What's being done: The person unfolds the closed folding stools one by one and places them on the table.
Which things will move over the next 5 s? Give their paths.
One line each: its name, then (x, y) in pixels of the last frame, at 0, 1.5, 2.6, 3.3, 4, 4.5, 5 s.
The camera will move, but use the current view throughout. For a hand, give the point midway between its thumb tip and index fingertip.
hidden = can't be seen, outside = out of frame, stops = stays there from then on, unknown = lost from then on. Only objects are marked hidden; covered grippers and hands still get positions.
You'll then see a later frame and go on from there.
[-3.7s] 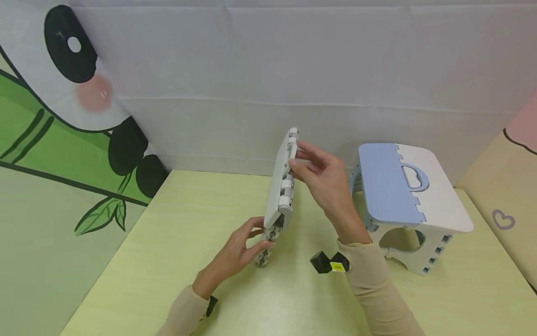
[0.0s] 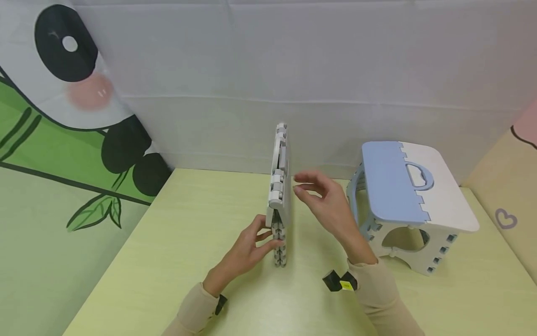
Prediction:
right hand: (288, 183) (284, 217) (276, 233) stops

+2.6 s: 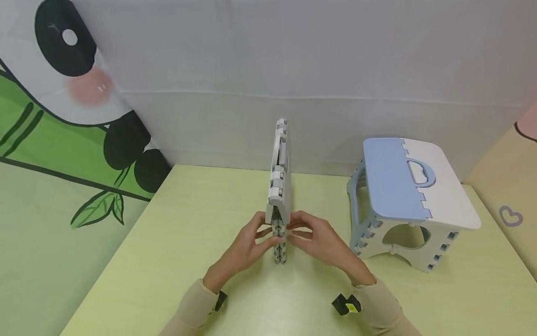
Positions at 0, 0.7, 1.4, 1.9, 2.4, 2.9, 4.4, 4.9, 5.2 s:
left hand: (272, 228) (272, 229) (272, 229) (272, 230) (270, 229) (268, 229) (258, 225) (256, 225) (254, 225)
right hand: (277, 230) (275, 233) (275, 233) (274, 232) (275, 231) (278, 232) (286, 229) stops

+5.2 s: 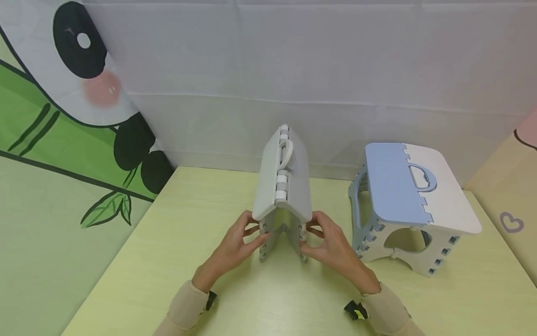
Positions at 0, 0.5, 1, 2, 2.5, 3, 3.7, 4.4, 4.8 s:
left hand: (259, 226) (256, 225) (254, 225) (250, 225) (249, 224) (248, 223) (248, 222) (243, 223) (236, 217)
right hand: (294, 230) (296, 230) (297, 230) (299, 230) (299, 229) (301, 229) (301, 230) (305, 227) (311, 218)

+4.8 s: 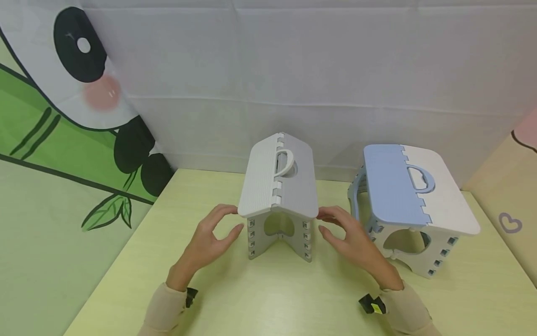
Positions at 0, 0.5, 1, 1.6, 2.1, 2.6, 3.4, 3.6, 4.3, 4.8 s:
left hand: (235, 219) (227, 212) (228, 206) (239, 203) (248, 207) (252, 208) stops
right hand: (310, 220) (319, 210) (318, 205) (309, 205) (300, 209) (293, 211) stops

